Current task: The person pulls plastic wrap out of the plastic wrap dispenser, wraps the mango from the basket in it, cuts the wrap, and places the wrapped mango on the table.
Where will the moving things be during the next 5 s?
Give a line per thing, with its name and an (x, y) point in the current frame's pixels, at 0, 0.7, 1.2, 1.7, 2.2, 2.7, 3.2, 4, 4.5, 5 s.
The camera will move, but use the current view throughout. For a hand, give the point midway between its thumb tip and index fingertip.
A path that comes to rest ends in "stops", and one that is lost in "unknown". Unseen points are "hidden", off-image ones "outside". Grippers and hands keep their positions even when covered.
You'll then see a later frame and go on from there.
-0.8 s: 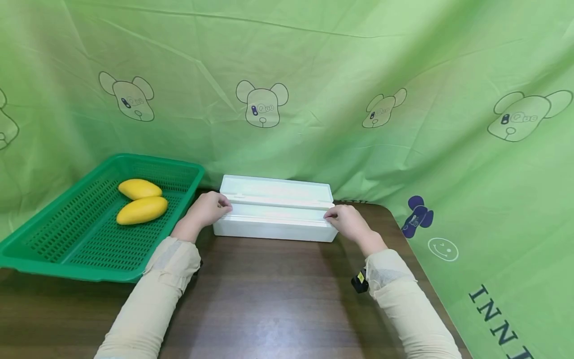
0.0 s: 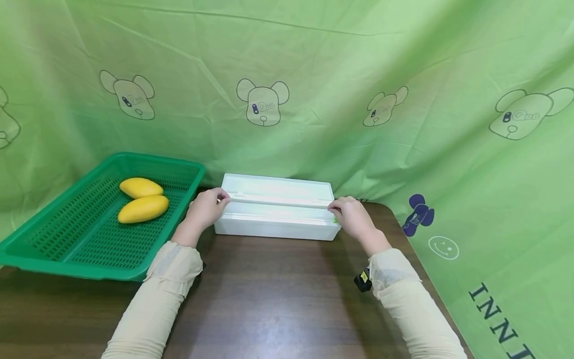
clear plastic wrap sheet: (279, 206) (280, 204) (280, 201) (280, 200) (281, 199) (282, 201) (282, 212) (277, 253) stops
left hand: (233, 200) (231, 194) (228, 187) (226, 186) (224, 185) (222, 186) (219, 206) (219, 278) (220, 282) (216, 283)
right hand: (336, 211) (341, 205) (345, 200) (349, 197) (354, 193) (359, 195) (363, 212) (345, 277) (337, 287) (333, 286)

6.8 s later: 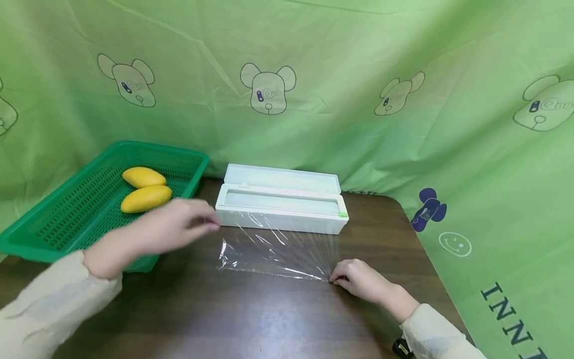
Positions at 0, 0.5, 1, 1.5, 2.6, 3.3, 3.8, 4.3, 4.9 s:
yellow mango: (146, 198) (146, 198) (148, 200) (150, 199) (160, 173) (232, 204) (276, 235) (292, 249) (290, 252)
clear plastic wrap sheet: (276, 251) (275, 252) (276, 252) (275, 252) (275, 252) (276, 253) (288, 258) (309, 263) (310, 261)
left hand: (221, 231) (186, 174) (169, 189) (166, 201) (177, 171) (247, 205) (293, 239) (309, 253) (307, 258)

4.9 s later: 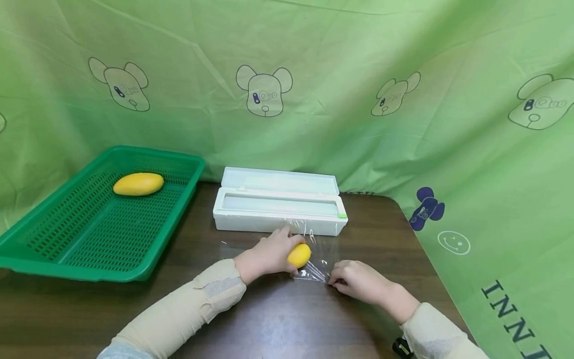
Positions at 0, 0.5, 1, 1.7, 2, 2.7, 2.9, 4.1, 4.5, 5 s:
clear plastic wrap sheet: (311, 264) (313, 248) (296, 235) (275, 230) (283, 235) (256, 246) (255, 246) (283, 235) stops
left hand: (308, 261) (309, 260) (309, 260) (305, 245) (283, 252) (230, 274) (228, 271) (279, 248) (283, 257) (282, 256)
right hand: (339, 287) (338, 269) (318, 252) (303, 249) (302, 249) (299, 254) stops

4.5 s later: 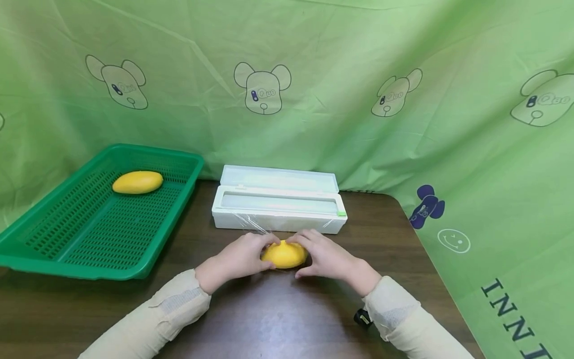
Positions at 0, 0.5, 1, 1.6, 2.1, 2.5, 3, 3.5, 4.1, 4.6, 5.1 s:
yellow mango: (284, 255) (283, 254) (284, 251) (283, 248) (283, 241) (285, 237) (285, 234) (284, 232) (281, 229) (282, 228) (283, 224)
clear plastic wrap sheet: (281, 233) (281, 232) (280, 229) (281, 227) (280, 223) (282, 222) stops
left hand: (282, 256) (281, 254) (282, 250) (283, 249) (283, 240) (285, 233) (284, 228) (282, 225) (280, 221) (288, 236) (283, 225)
right hand: (296, 260) (297, 256) (296, 251) (297, 246) (303, 237) (304, 232) (308, 229) (306, 237) (294, 231) (293, 230) (294, 225)

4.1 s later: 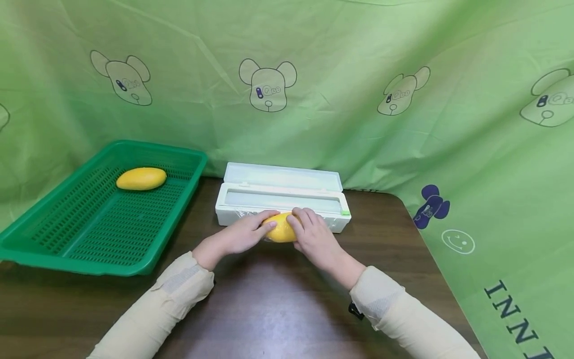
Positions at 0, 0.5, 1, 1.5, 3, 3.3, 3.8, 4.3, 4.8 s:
left hand: (283, 220) (291, 235) (287, 224) (282, 224) (279, 234) stops

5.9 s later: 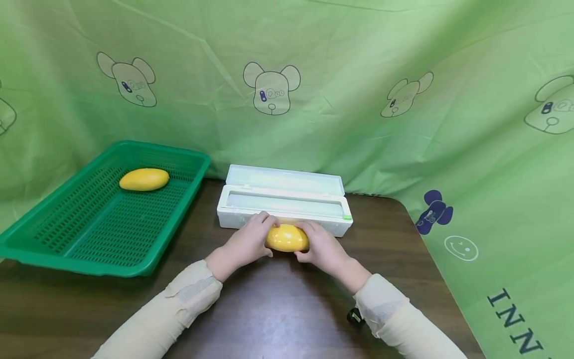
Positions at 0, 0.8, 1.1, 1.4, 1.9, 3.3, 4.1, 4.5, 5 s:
left hand: (280, 242) (277, 238) (276, 238) (274, 238) (275, 241) (279, 238) (281, 230) stops
right hand: (301, 240) (302, 240) (301, 240) (303, 239) (302, 239) (303, 242) (303, 226) (304, 232) (305, 231)

